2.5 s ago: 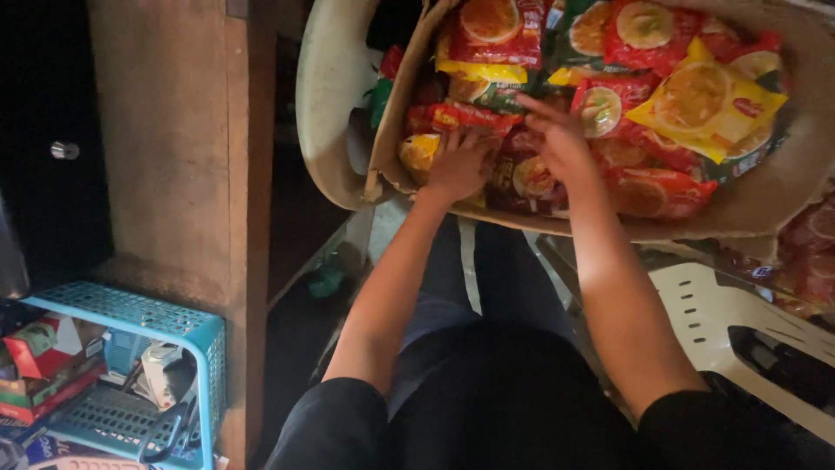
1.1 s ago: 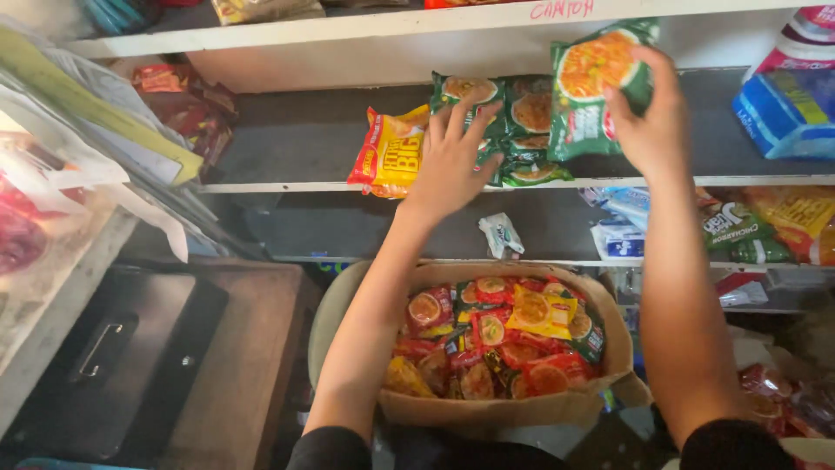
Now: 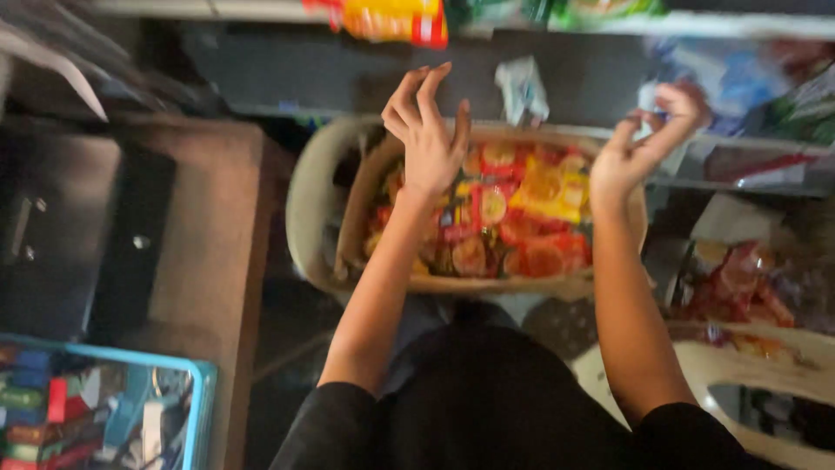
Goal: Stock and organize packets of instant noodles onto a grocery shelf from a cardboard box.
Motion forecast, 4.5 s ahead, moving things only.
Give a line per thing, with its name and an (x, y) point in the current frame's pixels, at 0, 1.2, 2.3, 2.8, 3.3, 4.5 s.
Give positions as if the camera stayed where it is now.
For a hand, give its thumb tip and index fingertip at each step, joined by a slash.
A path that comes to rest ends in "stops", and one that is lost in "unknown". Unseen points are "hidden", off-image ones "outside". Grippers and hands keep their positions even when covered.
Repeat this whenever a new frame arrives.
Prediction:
green pancit canton packet: (464, 175) (464, 175) (453, 197) (495, 208) (575, 230) outside
yellow noodle packet: (551, 189) (503, 270) (487, 273) stops
left hand: (461, 104)/(444, 69) (455, 280)/(446, 253) (452, 214)/(443, 201) (497, 187)/(489, 132) (569, 182)/(583, 136) (628, 109)/(658, 42)
right hand: (639, 120)/(661, 96) (469, 308)/(460, 296) (490, 246)/(472, 239) (500, 181)/(505, 130) (567, 217)/(586, 165) (729, 2)/outside

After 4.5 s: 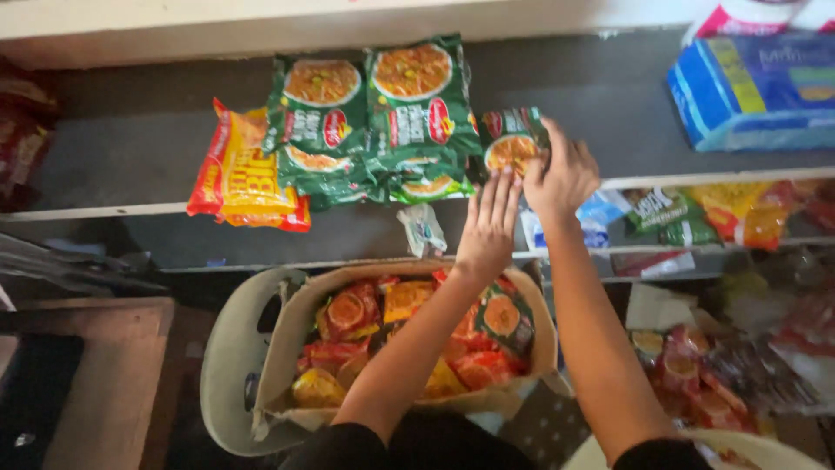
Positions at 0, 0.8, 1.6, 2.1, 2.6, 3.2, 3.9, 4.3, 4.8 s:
green pancit canton packet: (513, 146) (516, 142) (529, 151) stops
green pancit canton packet: (504, 317) (504, 317) (504, 317) (504, 317) (523, 329) (435, 337) (403, 273) (564, 187) (570, 103)
left hand: (507, 226)/(511, 180) (501, 216)/(522, 174) (494, 260)/(504, 214) (503, 391)/(499, 350) (498, 371)/(495, 365) (407, 335)/(421, 333) (336, 298)/(382, 278) (491, 252)/(513, 241) (606, 222)/(599, 166)
right hand: (542, 154)/(544, 120) (547, 148)/(562, 114) (553, 166)/(578, 124) (508, 374)/(523, 336) (518, 376)/(516, 340) (473, 346)/(480, 331) (454, 265)/(434, 270) (601, 207)/(627, 183) (610, 84)/(628, 53)

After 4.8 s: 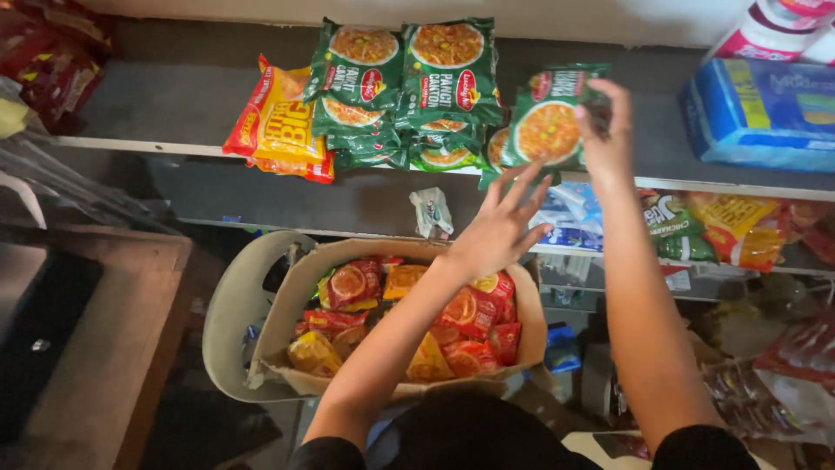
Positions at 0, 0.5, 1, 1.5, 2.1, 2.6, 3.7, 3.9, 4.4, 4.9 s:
green pancit canton packet: (551, 124) (481, 89) stops
yellow noodle packet: (314, 354) (314, 354) (314, 354) (312, 342) (343, 308) (381, 238) (542, 111) (542, 87) stops
left hand: (550, 229)/(548, 180) (513, 228)/(514, 171) (417, 350)/(408, 317) (377, 382)/(370, 387) (324, 319)/(308, 301) (396, 267)/(390, 239) (515, 184)/(537, 141) (502, 228)/(518, 195) (398, 346)/(394, 320) (358, 363)/(361, 360)
right hand: (575, 111)/(592, 85) (588, 157)/(600, 131) (446, 302)/(435, 292) (358, 341)/(362, 330) (394, 299)/(396, 298) (429, 247)/(439, 240) (554, 111)/(556, 90) (565, 150)/(568, 135) (401, 315)/(392, 310) (367, 366)/(366, 344)

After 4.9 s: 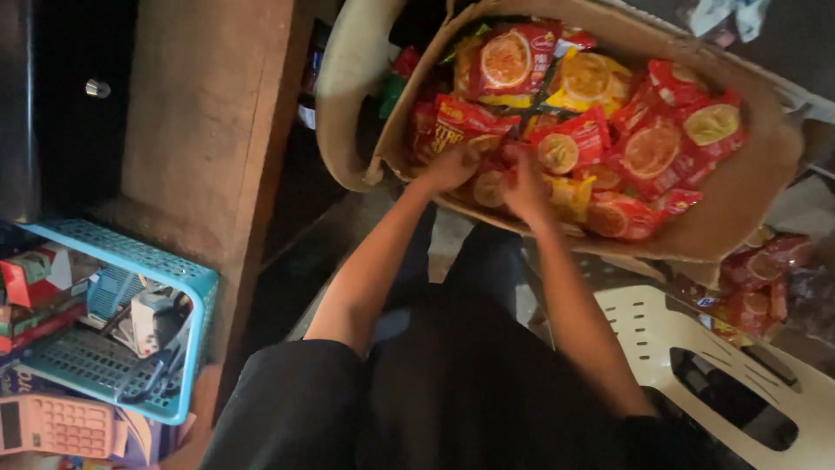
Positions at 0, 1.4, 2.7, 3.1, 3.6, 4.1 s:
left hand: (478, 164)/(477, 157) outside unknown

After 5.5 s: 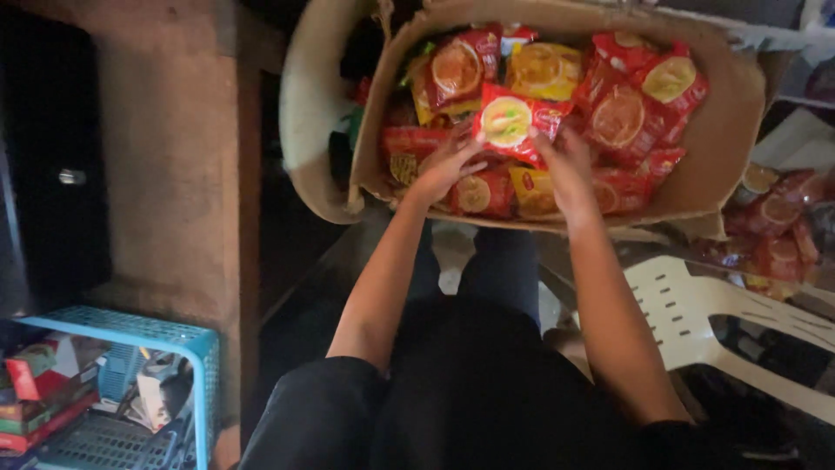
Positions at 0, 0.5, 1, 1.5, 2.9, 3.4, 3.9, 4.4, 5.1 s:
red chicken noodle packet: (519, 124) (488, 118) (488, 109) (488, 105) outside outside stops
red Xtra Big noodle packet: (412, 154) (412, 154) (412, 154) (412, 154) (412, 154) (412, 154) (412, 154) (412, 154) (392, 117)
left hand: (480, 136)/(474, 119) (447, 96)/(449, 88) (438, 82)/(437, 76) (437, 76)/(435, 74) outside outside (514, 196)/(530, 179) (436, 188)/(438, 164) (439, 193)/(442, 180)
right hand: (535, 128)/(536, 115) (514, 120)/(522, 101) (535, 104)/(536, 107) (546, 100)/(539, 94) outside outside (560, 180)/(553, 167) (469, 192)/(465, 182) (446, 136)/(447, 116)

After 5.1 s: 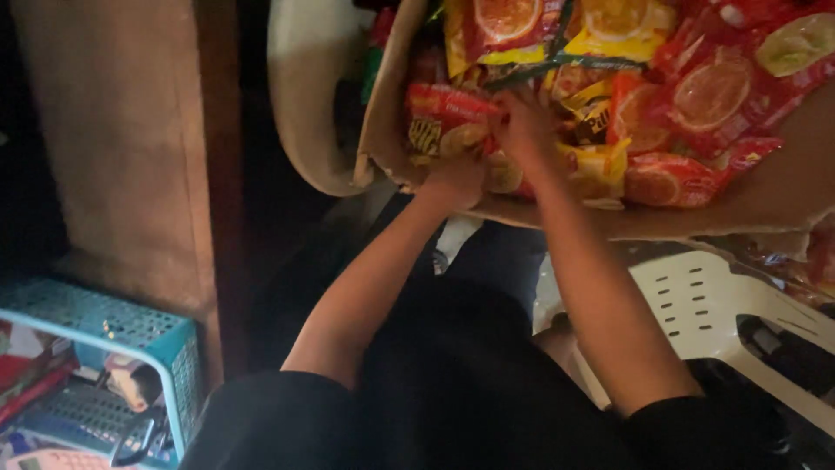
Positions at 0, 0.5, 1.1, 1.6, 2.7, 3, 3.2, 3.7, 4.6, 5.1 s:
red Xtra Big noodle packet: (450, 123) (506, 97) (566, 76) (538, 128) hidden hidden hidden hidden hidden hidden
yellow noodle packet: (594, 172) (594, 172) (594, 172) (594, 172) (594, 172) (594, 172) (594, 172) (594, 172) (573, 164) (564, 147)
left hand: (477, 182)/(481, 165) (506, 161)/(481, 128) (505, 20)/(509, 2) (491, 42)/(516, 50) unknown
right hand: (493, 110)/(497, 85) (547, 98)/(557, 100) (616, 117)/(621, 117) (620, 48)/(617, 42) unknown

